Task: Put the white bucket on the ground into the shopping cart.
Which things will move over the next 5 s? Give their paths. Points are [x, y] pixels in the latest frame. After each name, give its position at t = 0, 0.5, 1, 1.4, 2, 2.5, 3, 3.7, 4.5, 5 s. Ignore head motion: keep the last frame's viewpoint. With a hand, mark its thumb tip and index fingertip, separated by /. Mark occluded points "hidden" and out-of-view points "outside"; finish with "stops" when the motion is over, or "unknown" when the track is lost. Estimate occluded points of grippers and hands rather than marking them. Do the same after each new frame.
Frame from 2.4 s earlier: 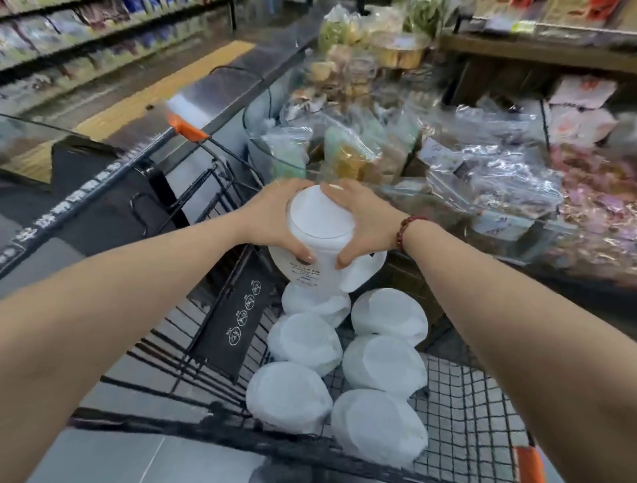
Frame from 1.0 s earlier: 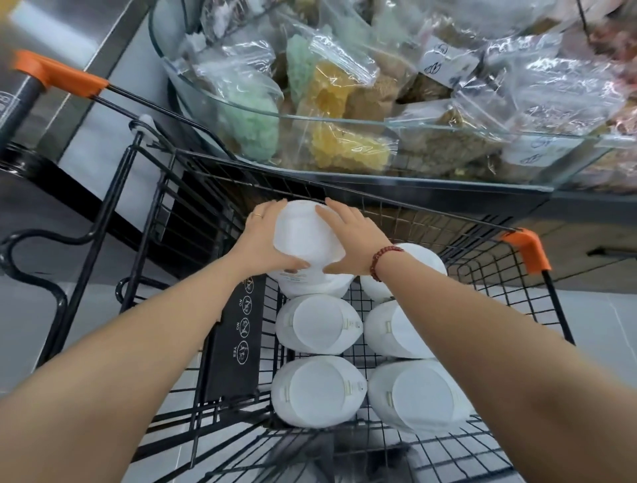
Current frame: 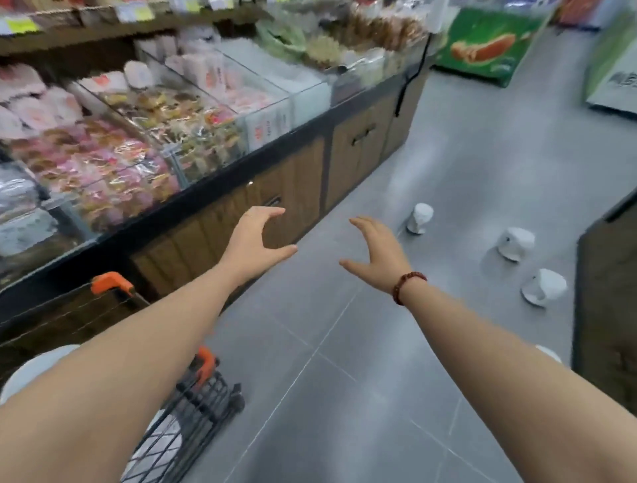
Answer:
white plastic bucket: [547, 354] [547, 354] [547, 354] [547, 354] [554, 356] [543, 364] [518, 365] [548, 329] outside outside
left hand: [297, 246]/[284, 211] [480, 245]/[475, 220] [555, 260]/[562, 243] [603, 299]/[599, 284] [558, 361]/[550, 339] [564, 357]/[547, 349] [521, 362]/[537, 345] [556, 320]/[573, 303] outside outside
right hand: [340, 259]/[351, 218] [515, 264]/[541, 242] [605, 306]/[636, 300] [632, 333]/outside [561, 351]/[571, 345] [545, 355]/[556, 361] [522, 362]/[545, 353] [565, 327]/[574, 307] outside outside

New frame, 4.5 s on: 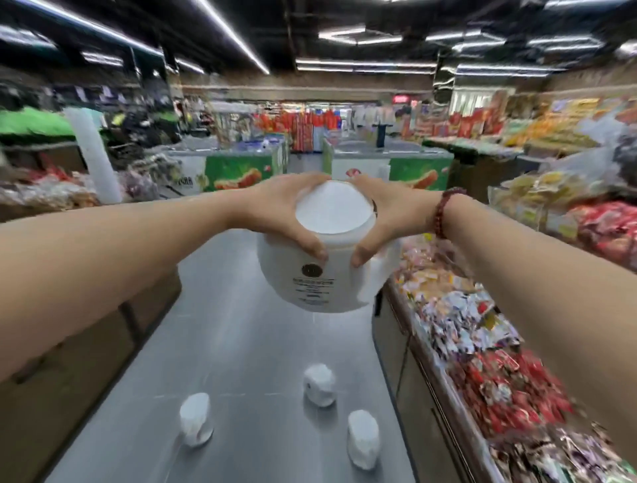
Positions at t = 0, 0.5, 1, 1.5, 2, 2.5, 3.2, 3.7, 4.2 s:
left hand: [331, 249]/[341, 185] [4, 184]/[27, 57] unknown
right hand: [350, 263]/[326, 208] [115, 220]/outside unknown

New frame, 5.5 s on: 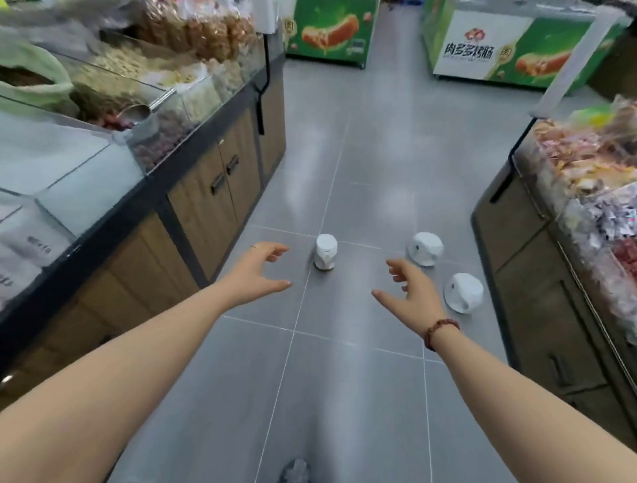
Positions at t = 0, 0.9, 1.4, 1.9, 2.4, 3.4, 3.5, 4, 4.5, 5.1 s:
white plastic bucket: [325, 251] [325, 251] [325, 251] [325, 251] [326, 251] [360, 142] [362, 115] outside outside outside
left hand: [292, 282]/[288, 249] [336, 180]/[336, 167] [327, 185]/[336, 180] [320, 235]/[337, 228] [318, 247]/[337, 240] [346, 135]/[367, 126] [348, 107]/[370, 98] outside outside outside
right hand: [373, 291]/[384, 264] [361, 181]/[368, 173] [336, 204]/[348, 207] [323, 246]/[344, 250] [316, 251]/[339, 254] [358, 146]/[372, 135] [360, 118]/[375, 107] outside outside outside

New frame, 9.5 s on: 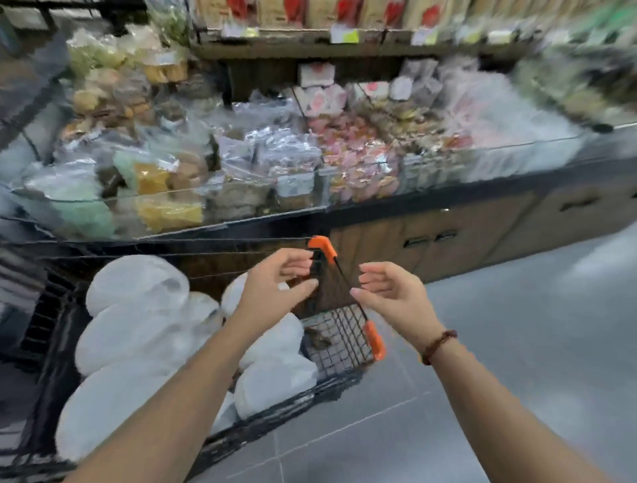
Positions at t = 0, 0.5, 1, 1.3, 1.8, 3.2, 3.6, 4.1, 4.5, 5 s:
left hand: [315, 282]/[314, 258] outside outside outside outside outside outside outside outside outside
right hand: [350, 293]/[357, 271] outside outside outside outside outside outside outside outside outside

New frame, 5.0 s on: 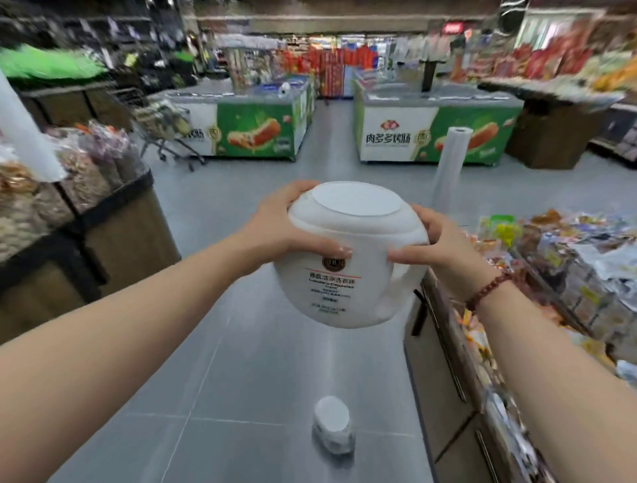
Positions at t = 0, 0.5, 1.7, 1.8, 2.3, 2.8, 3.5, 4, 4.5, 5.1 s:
white plastic bucket: [350, 254] [128, 342] hidden hidden hidden hidden hidden hidden hidden hidden
left hand: [340, 253]/[332, 192] [99, 350]/[38, 223] unknown
right hand: [389, 264]/[382, 216] [212, 306]/[164, 228] unknown

